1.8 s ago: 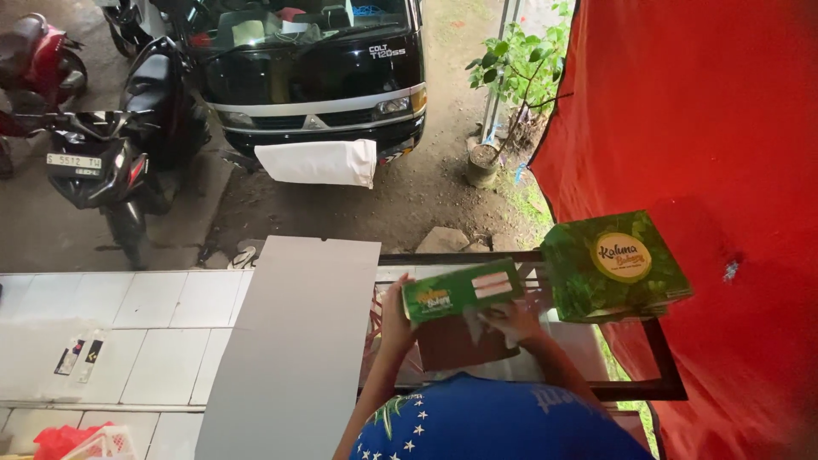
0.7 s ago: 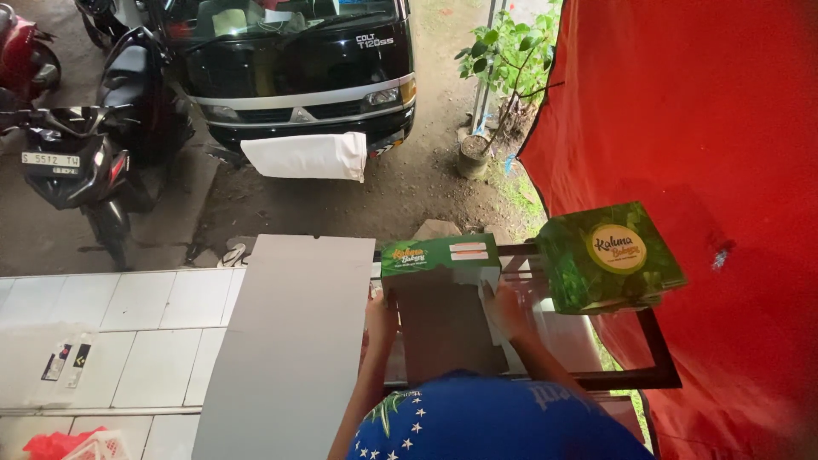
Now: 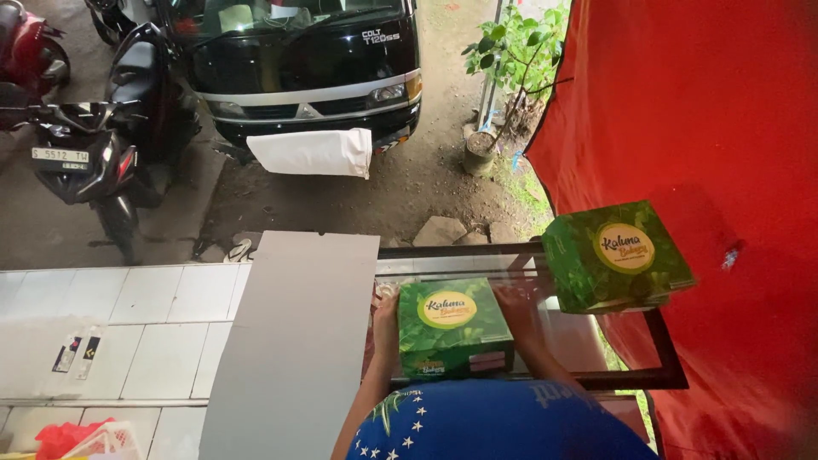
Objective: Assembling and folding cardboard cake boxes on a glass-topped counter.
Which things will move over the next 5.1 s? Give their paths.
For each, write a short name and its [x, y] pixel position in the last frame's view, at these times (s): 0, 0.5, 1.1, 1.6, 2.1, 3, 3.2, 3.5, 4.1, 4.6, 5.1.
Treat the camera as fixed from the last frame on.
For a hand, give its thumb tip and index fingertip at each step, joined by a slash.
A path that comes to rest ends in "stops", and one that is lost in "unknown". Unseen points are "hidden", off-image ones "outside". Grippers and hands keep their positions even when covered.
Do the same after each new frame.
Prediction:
green Kaluna Bakery cake box: [454, 326] [453, 318] [453, 311] [459, 322] [451, 312] [451, 309] stops
left hand: [395, 304]/[399, 288] [395, 307]/[395, 282] [438, 304]/[433, 283] [416, 328]/[412, 347] [400, 311]/[400, 307] [402, 315]/[405, 320] [403, 318]/[405, 320] [405, 321]/[409, 326] [396, 313]/[394, 308] [406, 325]/[393, 311] [410, 334]/[395, 318]
right hand: [500, 299]/[494, 284] [501, 289]/[495, 271] [462, 299]/[463, 275] [493, 310]/[502, 309] [487, 302]/[494, 297] [491, 307]/[492, 297] [488, 305]/[493, 294] [487, 307]/[493, 296] [493, 298]/[492, 290] [491, 303]/[493, 290] [491, 312]/[494, 294]

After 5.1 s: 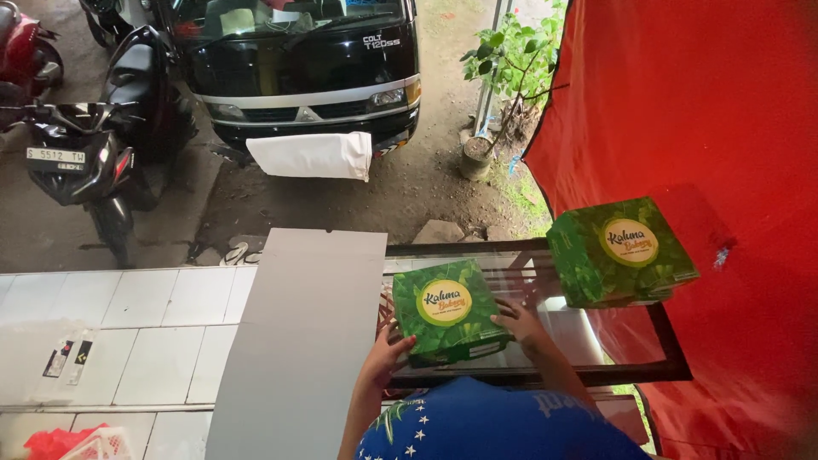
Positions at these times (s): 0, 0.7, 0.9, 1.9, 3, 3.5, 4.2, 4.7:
green Kaluna Bakery cake box: [450, 310] [448, 309] [449, 309] [550, 240] [640, 238] stops
flat cardboard box blank: [302, 345] [302, 345] [302, 345] [302, 345] [302, 350] [302, 352] [382, 274] [405, 291]
left hand: [414, 338]/[397, 323] [418, 344]/[402, 322] [419, 345]/[404, 320] [396, 329]/[389, 310] [365, 349]/[356, 336] [348, 347]/[346, 334] [432, 298]/[419, 273] [436, 347]/[421, 310]
right hand: [493, 317]/[495, 299] [492, 324]/[494, 304] [491, 324]/[493, 303] [639, 274]/[632, 257] [723, 251]/[722, 249] [649, 275]/[653, 268] [473, 308]/[458, 309] [454, 333]/[450, 326]

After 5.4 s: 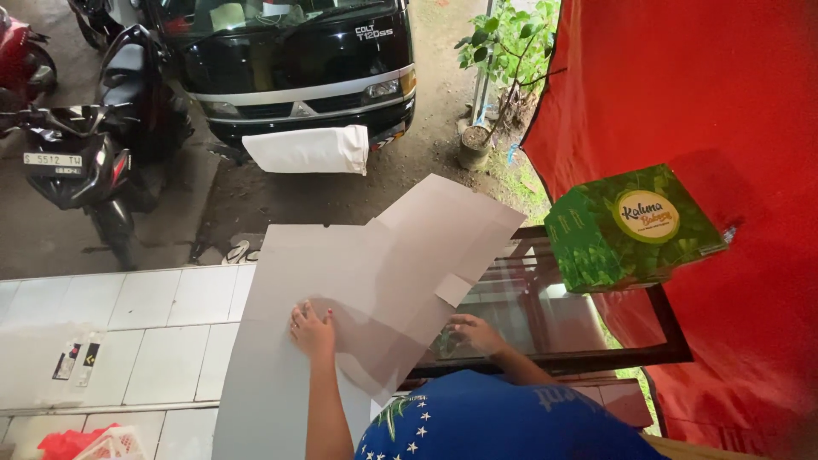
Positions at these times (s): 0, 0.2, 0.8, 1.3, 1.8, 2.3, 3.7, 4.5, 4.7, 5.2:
flat cardboard box blank: [415, 287] [415, 286] [422, 281] [441, 280] [438, 275] [440, 277] [457, 269] [455, 272] [454, 272] [483, 268]
left hand: [329, 310]/[305, 300] [328, 309]/[295, 299] [341, 318]/[310, 313] [412, 348]/[388, 322] [425, 346]/[421, 317] [426, 344]/[421, 317] [446, 325]/[435, 328] [440, 316]/[431, 296] [394, 314]/[385, 292] [380, 312]/[361, 290]
right hand: [456, 326]/[449, 319] [456, 326]/[450, 318] [453, 335]/[449, 316] [463, 359]/[457, 321] [461, 350]/[458, 316] [461, 351]/[461, 314] [478, 340]/[465, 324] [456, 336]/[449, 308] [481, 330]/[473, 304] [519, 322]/[513, 302]

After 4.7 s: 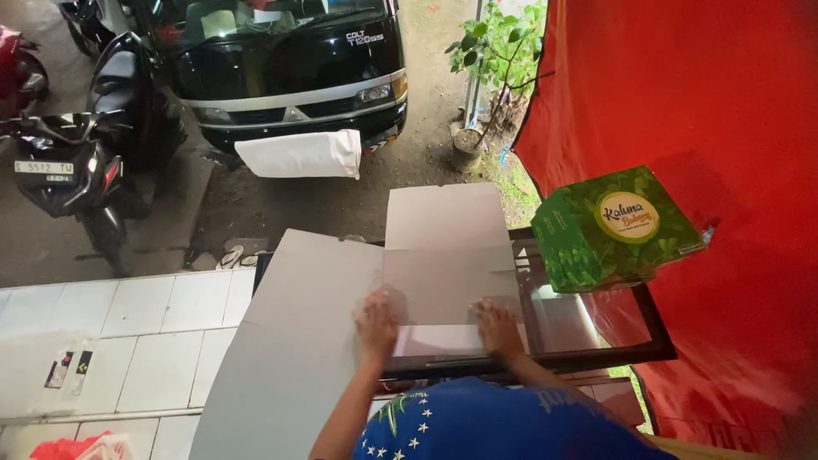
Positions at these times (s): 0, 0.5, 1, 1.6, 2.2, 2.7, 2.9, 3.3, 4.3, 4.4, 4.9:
flat cardboard box blank: [451, 271] [480, 266] [480, 267] [449, 274] [453, 269] [451, 253] [472, 260] [473, 258] [441, 302] [433, 308] [435, 308]
left hand: [392, 313]/[382, 292] [377, 311]/[359, 290] [374, 288]/[357, 271] [385, 280]/[366, 260] [455, 349]/[451, 322] [441, 289]/[438, 288] [452, 292]/[450, 294] [441, 280]/[448, 286] [426, 302]/[410, 288] [425, 317]/[411, 297] [436, 323]/[423, 295]
right hand: [480, 329]/[471, 303] [517, 320]/[511, 300] [517, 321]/[510, 299] [488, 324]/[482, 304] [497, 308]/[494, 297] [523, 307]/[522, 298] [520, 288]/[511, 273] [520, 277]/[502, 261] [485, 292]/[490, 285] [479, 303]/[497, 282] [481, 278]/[477, 262]

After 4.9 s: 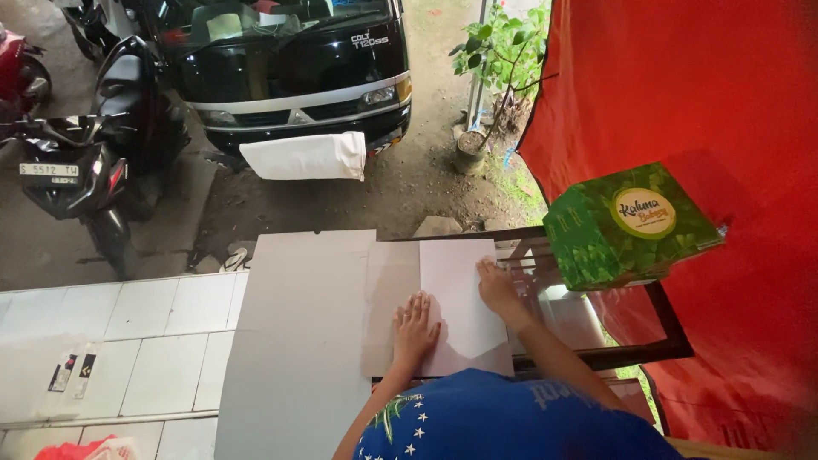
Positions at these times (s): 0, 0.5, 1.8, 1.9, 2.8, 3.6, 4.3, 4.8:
flat cardboard box blank: [437, 308] [435, 305] [421, 293] [415, 291] [444, 317] [441, 314] stops
left hand: [438, 323]/[425, 295] [438, 320]/[424, 295] [397, 296]/[393, 296] [393, 293]/[394, 293] [424, 322]/[405, 297] stops
right hand: [482, 278]/[478, 263] [495, 340]/[491, 318] [464, 295]/[463, 288] [456, 307]/[448, 292] [478, 324]/[482, 292] [480, 303]/[480, 282] [480, 306]/[479, 284] [478, 309]/[477, 288]

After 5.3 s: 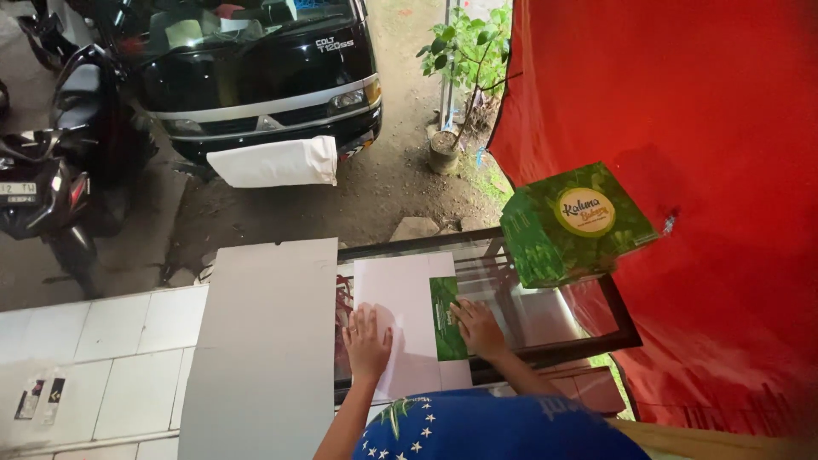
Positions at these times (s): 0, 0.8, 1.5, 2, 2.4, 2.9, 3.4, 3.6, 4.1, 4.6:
left hand: [389, 329]/[372, 307] [387, 328]/[371, 305] [386, 328]/[372, 306] [388, 326]/[374, 304] [387, 327]/[373, 305] [386, 327]/[371, 306] [387, 327]/[372, 306] [387, 327]/[372, 307] [372, 320]/[349, 304] [381, 317]/[381, 312]
right hand: [459, 322]/[452, 302] [466, 326]/[460, 305] [468, 328]/[462, 307] [471, 324]/[464, 304] [451, 337]/[463, 303] [442, 305]/[463, 296] [442, 356]/[458, 333] [443, 353]/[463, 343] [453, 337]/[465, 339] [457, 334]/[466, 325]

